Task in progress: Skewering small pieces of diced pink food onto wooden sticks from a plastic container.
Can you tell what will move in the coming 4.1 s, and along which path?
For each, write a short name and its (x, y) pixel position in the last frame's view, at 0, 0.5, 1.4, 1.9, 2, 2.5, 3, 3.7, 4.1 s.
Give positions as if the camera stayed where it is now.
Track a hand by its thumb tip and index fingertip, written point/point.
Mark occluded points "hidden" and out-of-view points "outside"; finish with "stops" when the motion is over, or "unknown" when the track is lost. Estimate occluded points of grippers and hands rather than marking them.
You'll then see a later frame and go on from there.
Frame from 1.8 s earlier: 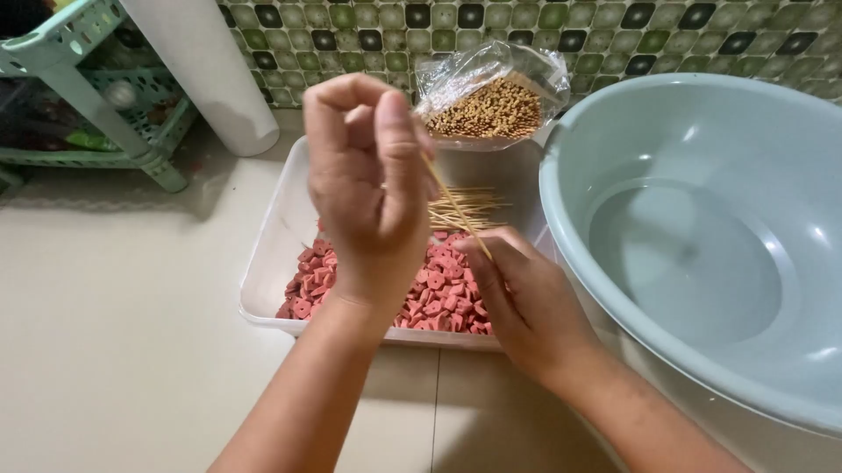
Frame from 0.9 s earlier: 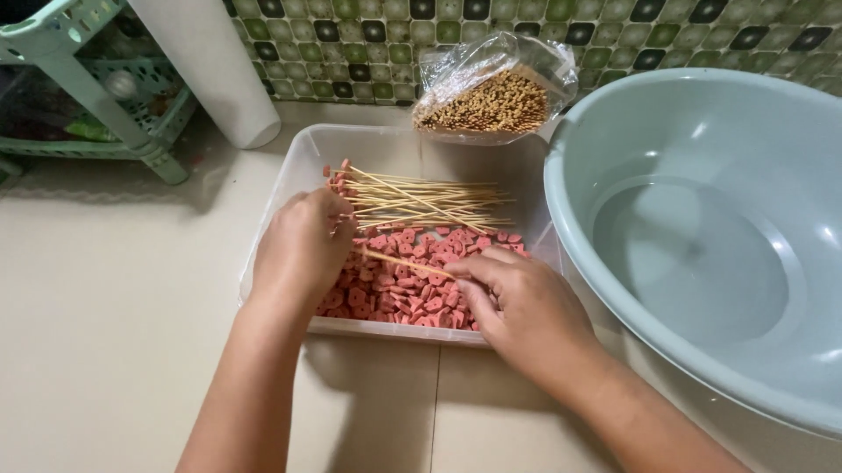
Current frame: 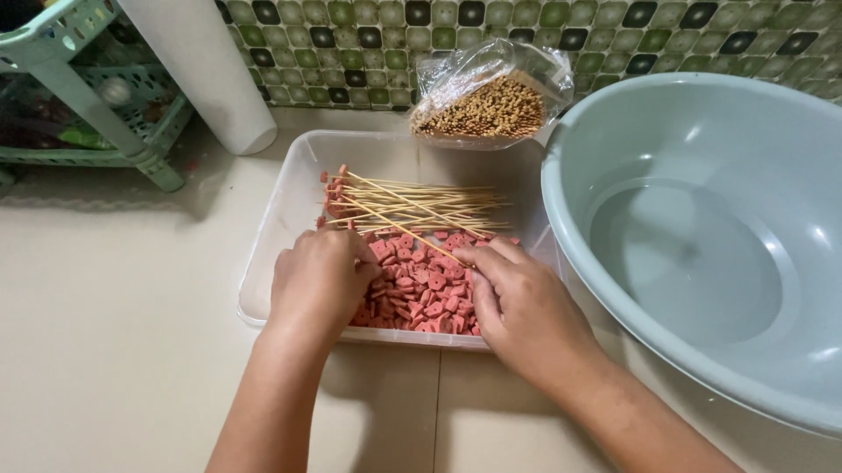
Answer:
pink food slice: hidden hidden (322, 204) (330, 203) (331, 201) (339, 206) hidden hidden hidden
left hand: (367, 270)/(369, 270) (384, 261)/(381, 261) (317, 205)/(310, 189) (316, 211)/(315, 184) (311, 218)/(319, 188) (320, 221)/(336, 194) (353, 231)/(355, 234) (434, 132)/(423, 141) (474, 160)/(472, 169)
right hand: (477, 274)/(451, 256) (476, 275)/(447, 259) (479, 285)/(442, 253) (478, 285)/(444, 251) (480, 284)/(444, 249) (478, 283)/(444, 248) (465, 282)/(448, 226) (460, 288)/(456, 241) (463, 293)/(451, 261)

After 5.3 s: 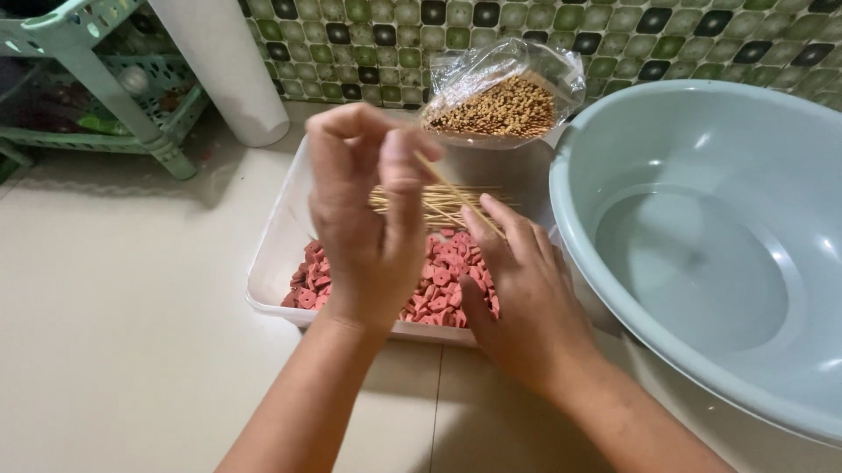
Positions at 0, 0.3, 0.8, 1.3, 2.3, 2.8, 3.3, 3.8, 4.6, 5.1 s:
wooden skewer: (460, 196) (428, 216) (421, 261) (417, 256) (415, 255) (410, 250) (395, 242) (399, 244) (406, 248) (414, 250)
pink food slice: hidden hidden hidden hidden hidden hidden hidden (342, 215) (352, 221) (360, 225)
left hand: (400, 139)/(403, 144) (337, 178)/(341, 190) (346, 262)/(361, 271) (347, 259)/(359, 248) (364, 261)/(363, 251) (359, 256)/(360, 245) (343, 226)/(348, 223) (329, 220)/(338, 205) (345, 226)/(347, 208) (350, 231)/(359, 216)
right hand: (470, 281)/(467, 208) (479, 275)/(462, 242) (481, 284)/(469, 282) (478, 287)/(471, 287) (474, 285)/(471, 287) (476, 288)/(465, 288) (482, 292)/(454, 283) (481, 289)/(431, 257) (491, 294)/(439, 264) (493, 294)/(445, 267)

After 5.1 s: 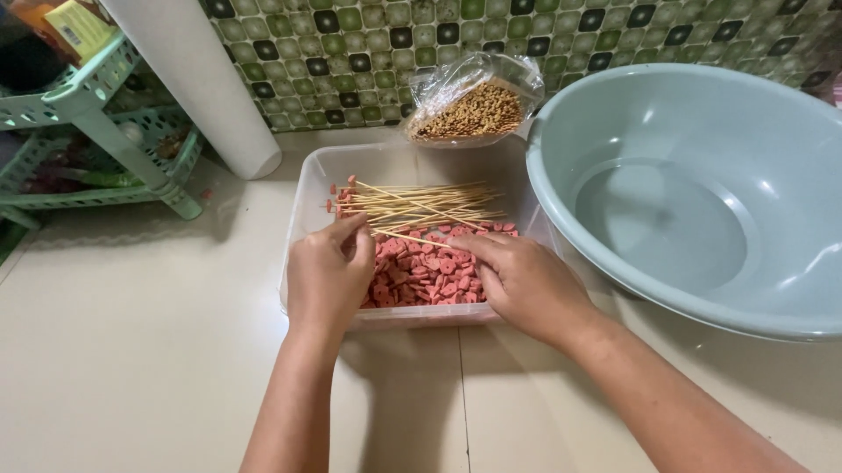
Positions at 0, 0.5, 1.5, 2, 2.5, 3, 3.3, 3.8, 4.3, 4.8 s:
wooden skewer: (421, 240) (431, 226) (444, 213) (444, 213) (444, 213) (444, 213) hidden hidden hidden hidden
wooden skewer: hidden hidden hidden hidden (523, 115) (508, 212) (463, 223) (410, 236) (422, 226) (421, 226)
pink food slice: (368, 229) (372, 208) (375, 199) stops
left hand: (364, 232)/(367, 219) (355, 242)/(340, 209) (375, 243)/(370, 233) (373, 242)/(377, 236) (379, 244)/(380, 239) (383, 254)/(394, 273) (387, 266)/(388, 255) (385, 266)/(395, 267) (361, 249)/(380, 241) (389, 255)/(384, 239)
right hand: (495, 266)/(450, 250) (495, 253)/(470, 255) (498, 136)/(504, 142) (508, 64)/(510, 71) outside (472, 101)/(476, 102) (457, 257)/(444, 260) (456, 243)/(441, 242) (482, 243)/(460, 235) (480, 242)/(456, 232)

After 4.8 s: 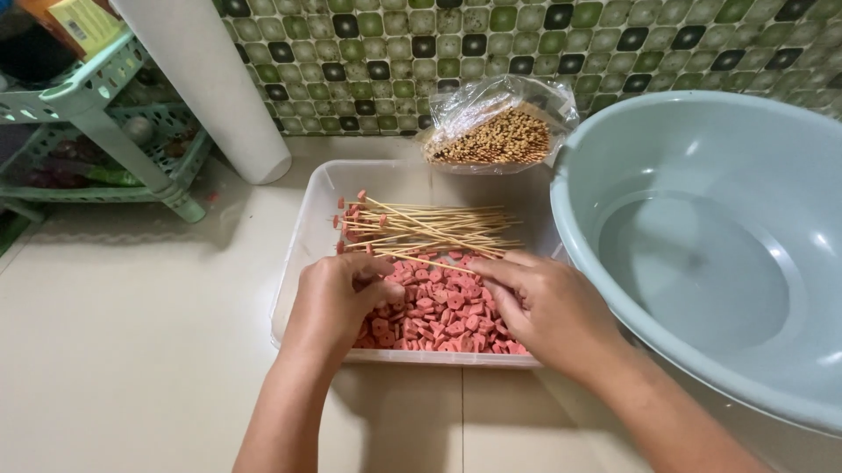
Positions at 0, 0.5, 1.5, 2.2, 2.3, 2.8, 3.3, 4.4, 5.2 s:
wooden skewer: (429, 263) (423, 265) (424, 266) (428, 274) (428, 274) (439, 282) hidden hidden hidden
pink food slice: hidden (362, 253) (368, 255) (385, 266) (386, 266) hidden hidden hidden hidden
left hand: (392, 288)/(388, 269) (351, 256)/(358, 240) (376, 256)/(363, 236) (391, 272)/(386, 255) (393, 275)/(386, 256) (392, 278)/(404, 282) (402, 173)/(387, 153) (439, 147)/(437, 159) (443, 153)/(448, 161)
right hand: (493, 286)/(467, 272) (491, 288)/(464, 277) (493, 287)/(465, 277) (488, 293)/(465, 282) (489, 292)/(466, 284) (479, 293)/(463, 273) (471, 296)/(466, 278) (474, 298)/(486, 302) (473, 299)/(483, 301)

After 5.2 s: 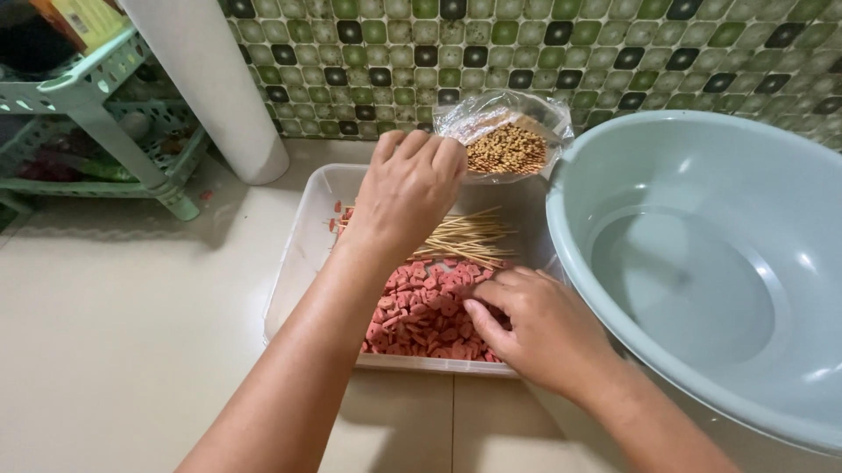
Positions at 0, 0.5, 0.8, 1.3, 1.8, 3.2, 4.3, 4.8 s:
wooden skewer: hidden hidden hidden (478, 233) hidden (428, 251) stops
pink food slice: hidden hidden hidden hidden hidden hidden (425, 279) (362, 225)
left hand: (445, 162)/(450, 170) (477, 176)/(490, 136) (481, 189)/(489, 183) (615, 288)/(607, 324) (503, 229)/(490, 213) (424, 339)/(430, 335) (405, 298)/(423, 286) (368, 238)/(355, 217)
right hand: (470, 307)/(479, 310) (475, 311)/(484, 322) (470, 298)/(471, 297) (512, 298)/(502, 263) (493, 283)/(501, 295) (505, 290)/(487, 283) (504, 286)/(489, 280) (505, 287)/(480, 278)

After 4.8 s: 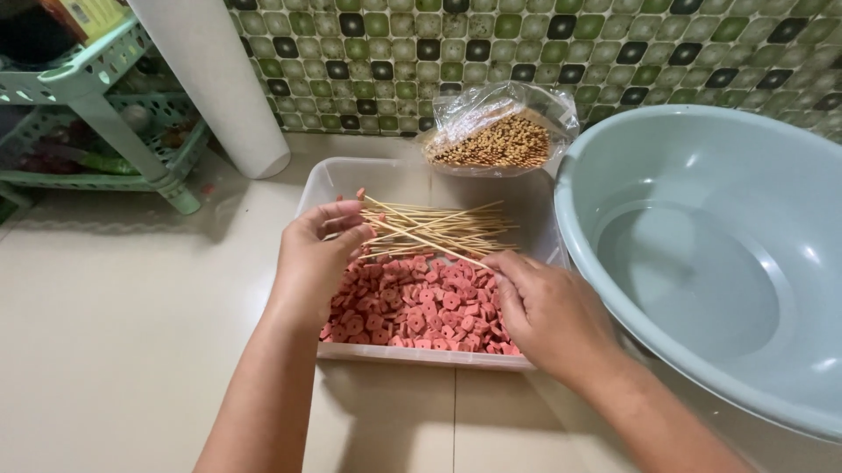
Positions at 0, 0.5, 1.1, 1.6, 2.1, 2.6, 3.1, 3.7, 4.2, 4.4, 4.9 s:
wooden skewer: (429, 243) (429, 245) (432, 248) (439, 249) (445, 251) (440, 234) hidden hidden hidden hidden hidden
pink food slice: (363, 218) (362, 216) (368, 221) (378, 226) (386, 224) (381, 219) hidden hidden hidden hidden hidden
left hand: (369, 231)/(356, 210) (366, 222)/(355, 203) (374, 230)/(371, 195) (393, 224)/(378, 206) (398, 230)/(384, 204) (367, 232)/(371, 235) (424, 129)/(418, 111) (452, 159)/(443, 161) (452, 165)/(450, 163) (463, 176)/(456, 165) (488, 138)/(487, 141)
right hand: (506, 279)/(481, 271) (507, 280)/(481, 269) (508, 281)/(482, 270) (505, 278)/(484, 272) (509, 281)/(481, 272) (494, 282)/(482, 263) (498, 290)/(495, 285) (491, 285)/(493, 289) (496, 293)/(497, 285) (485, 284)/(483, 274) (485, 283)/(507, 212)

